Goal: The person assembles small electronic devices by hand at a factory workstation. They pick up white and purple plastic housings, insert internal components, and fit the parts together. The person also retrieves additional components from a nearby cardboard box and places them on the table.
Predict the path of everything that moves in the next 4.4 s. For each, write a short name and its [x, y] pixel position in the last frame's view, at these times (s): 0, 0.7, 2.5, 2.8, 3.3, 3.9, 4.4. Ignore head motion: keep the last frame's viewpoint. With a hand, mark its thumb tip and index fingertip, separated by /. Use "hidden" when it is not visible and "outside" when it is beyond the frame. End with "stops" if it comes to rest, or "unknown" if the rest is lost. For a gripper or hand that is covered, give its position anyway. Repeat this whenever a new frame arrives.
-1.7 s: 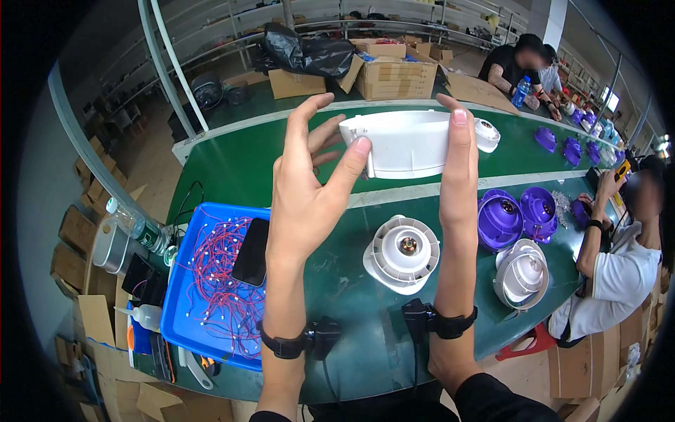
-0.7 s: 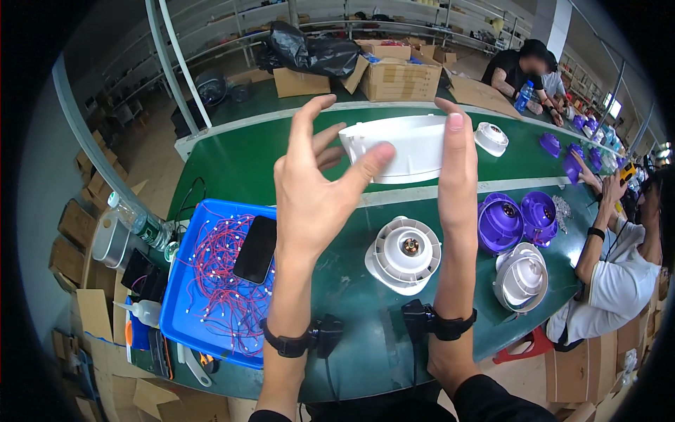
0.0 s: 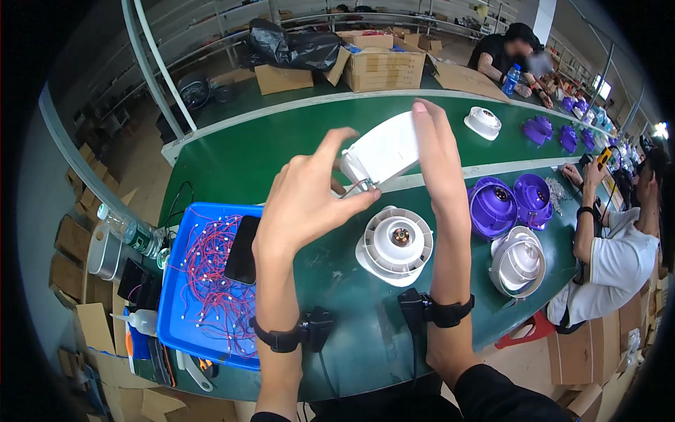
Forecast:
white plastic ring with red wire: [382, 151] [278, 144] [304, 130] stops
purple plastic ring: [493, 204] [493, 204] [493, 204] [490, 200] [449, 206] [383, 170] [385, 167]
purple motor housing base: [494, 210] [494, 210] [494, 210] [490, 209] [447, 215] [371, 258] [371, 258]
left hand: [368, 197]/[346, 141] [321, 176]/[289, 150] [373, 227]/[376, 196] [377, 231]/[382, 197] [376, 230]/[379, 198] [366, 155]/[354, 114] [300, 128]/[335, 110]
right hand: [419, 106]/[418, 102] [397, 129]/[404, 121] [445, 205]/[457, 196] [472, 225]/[474, 206] [430, 231]/[428, 222] [386, 158]/[372, 148] [334, 174]/[349, 161]

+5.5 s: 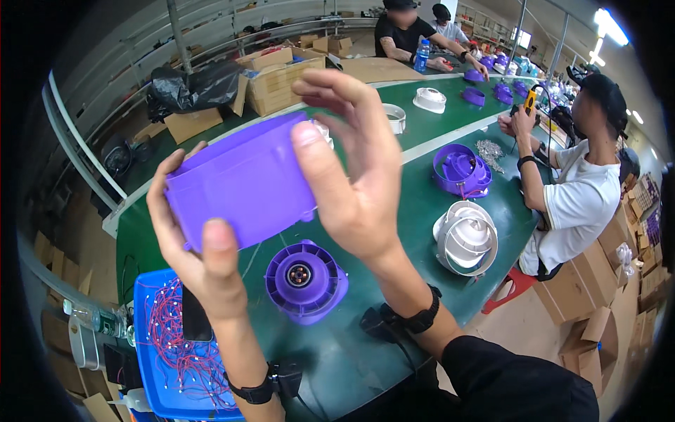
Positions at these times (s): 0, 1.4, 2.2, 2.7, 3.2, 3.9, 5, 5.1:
purple plastic ring: [245, 185] [225, 193] [175, 231] [181, 229] [186, 226] [175, 231] [236, 249] [226, 240]
left hand: [225, 216]/[179, 150] [318, 253]/[181, 130] [239, 242]/[189, 138] [226, 262]/[197, 142] [194, 204]/[191, 141] [219, 224]/[193, 142] [249, 238]/[235, 206] [225, 213]/[211, 205]
right hand: [301, 129]/[312, 83] [287, 156]/[295, 74] [266, 279]/[242, 110] [274, 278]/[240, 122] [277, 272]/[242, 122] [277, 274]/[238, 131] [307, 156]/[274, 153] [299, 152]/[283, 133]

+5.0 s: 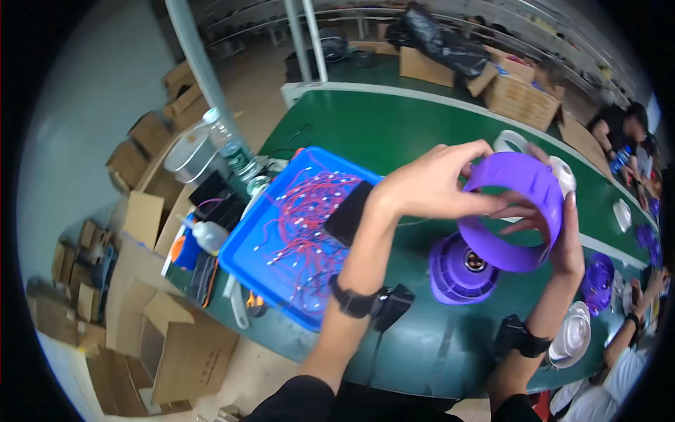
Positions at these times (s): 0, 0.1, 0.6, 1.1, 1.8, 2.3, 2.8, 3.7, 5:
purple plastic ring: [510, 211] [476, 195] [382, 140] [423, 153] stops
purple motor housing base: [464, 269] [464, 269] [464, 269] [475, 275] [464, 166] [492, 170] stops
purple plastic ring with red wire: [598, 280] [598, 280] [598, 280] [598, 280] [598, 280] [598, 280] [598, 280] [605, 279] [587, 261]
purple motor housing base: [597, 287] [597, 287] [597, 287] [597, 287] [597, 287] [597, 287] [597, 287] [598, 284] [579, 265]
left hand: [490, 206]/[486, 172] [469, 169]/[448, 151] [390, 140]/[360, 146] [478, 289]/[488, 233] [441, 185]/[429, 147] [448, 202]/[450, 193] [443, 196]/[446, 190] [447, 195]/[450, 190] [448, 192]/[451, 184]
right hand: [570, 189]/[529, 159] [558, 179]/[540, 150] [519, 197]/[516, 161] [516, 207]/[512, 183] [524, 210]/[515, 188] [511, 218]/[506, 192] [568, 255]/[570, 240] [605, 279]/[615, 283] [585, 272]/[592, 275]

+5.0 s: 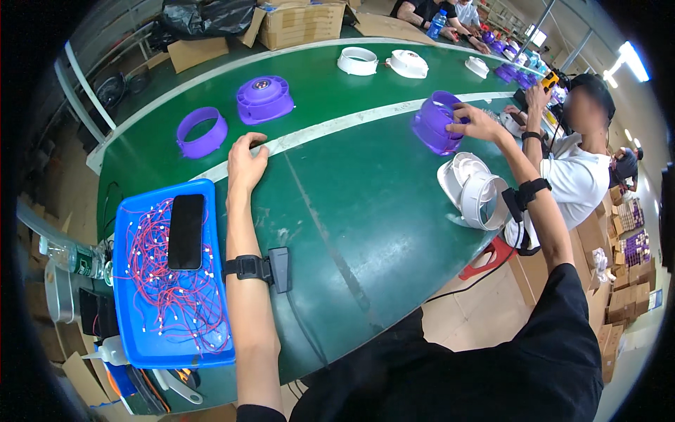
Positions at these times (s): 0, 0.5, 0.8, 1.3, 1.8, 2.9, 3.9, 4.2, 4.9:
purple plastic ring with red wire: [443, 118] [318, 165] [296, 161] [297, 175] [292, 177] [295, 171] [321, 92] [334, 86] [339, 93]
purple motor housing base: [437, 127] [323, 181] stops
white plastic ring with wire: [485, 202] [485, 202] [483, 201] [485, 176] [479, 172] [476, 151] stops
left hand: [261, 147]/[260, 139] [235, 109]/[233, 101] [238, 83]/[235, 76] [293, 184]/[289, 129] [295, 195]/[278, 123] [300, 189]/[275, 139] [315, 148]/[273, 46] [325, 150]/[283, 41] [330, 151]/[290, 46]
right hand: [448, 129]/[458, 127] [369, 183]/[357, 155] [472, 204]/[478, 184] [478, 207]/[481, 199] [476, 189]/[482, 177] [331, 107]/[334, 113] [331, 98]/[320, 29] [351, 82]/[321, 30] [350, 58]/[324, 47]

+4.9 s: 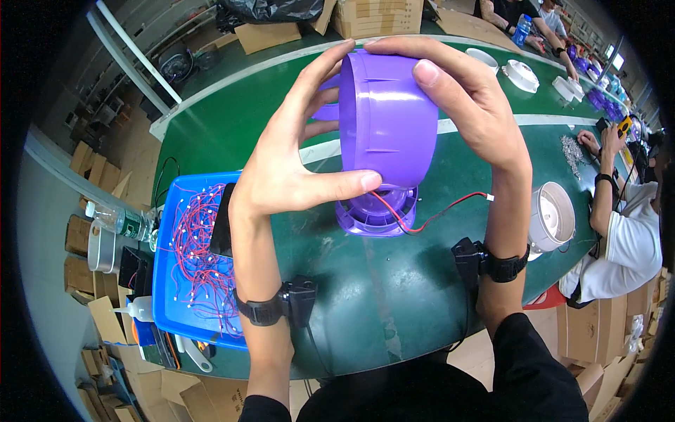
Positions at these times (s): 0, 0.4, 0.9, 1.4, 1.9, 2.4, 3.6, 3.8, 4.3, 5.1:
purple plastic ring with red wire: [388, 119] [379, 115] [376, 116] [378, 116] [386, 103] [372, 108] [338, 114] [352, 111] [371, 103] [339, 120]
left hand: [377, 184]/[342, 46] [380, 177]/[337, 47] [377, 177]/[337, 49] [382, 177]/[344, 52] [384, 178]/[333, 35] [370, 152]/[325, 36] [343, 126]/[319, 51] [370, 150]/[330, 48] [388, 169]/[346, 40] [342, 113]/[317, 43]
right hand: [409, 71]/[379, 51] [413, 72]/[422, 68] [410, 73]/[424, 72] [407, 63]/[416, 76] [411, 84]/[390, 50] [383, 155]/[373, 61] [385, 84]/[375, 71] [386, 86]/[369, 30] [376, 133]/[368, 25] [355, 175]/[326, 42]

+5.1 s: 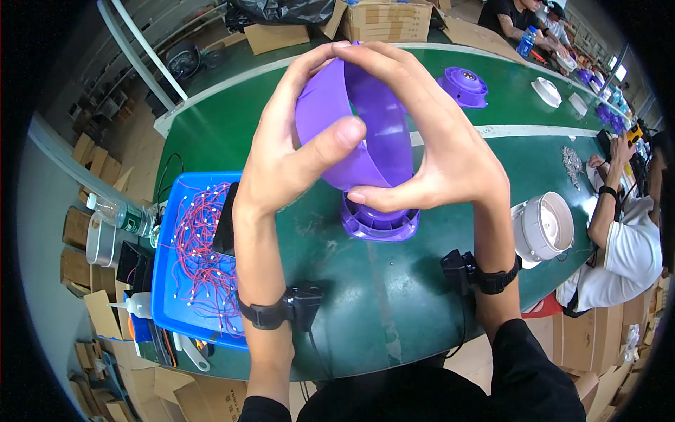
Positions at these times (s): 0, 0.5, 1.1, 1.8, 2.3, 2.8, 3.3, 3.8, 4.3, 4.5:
purple plastic ring with red wire: [354, 124] [341, 145] [353, 112] [357, 87] [381, 76] [347, 83] [275, 129] [237, 130] stops
purple motor housing base: [380, 209] [380, 209] [380, 209] [380, 209] [380, 209] [380, 209] [380, 209] [380, 209] [384, 200] [378, 169]
left hand: [362, 117]/[336, 48] [307, 68]/[326, 61] [319, 62]/[324, 37] [349, 112]/[298, 31] [376, 162]/[306, 24] [362, 133]/[296, 37] [300, 140]/[264, 117] [323, 143]/[300, 123] [392, 238]/[400, 156] [390, 196]/[377, 130]
right hand: [367, 179]/[348, 48] [350, 203]/[325, 67] [365, 133]/[394, 17] [366, 129]/[369, 39] [410, 78]/[385, 42] [421, 50]/[367, 50] [372, 115]/[369, 66] [379, 115]/[371, 71] stops

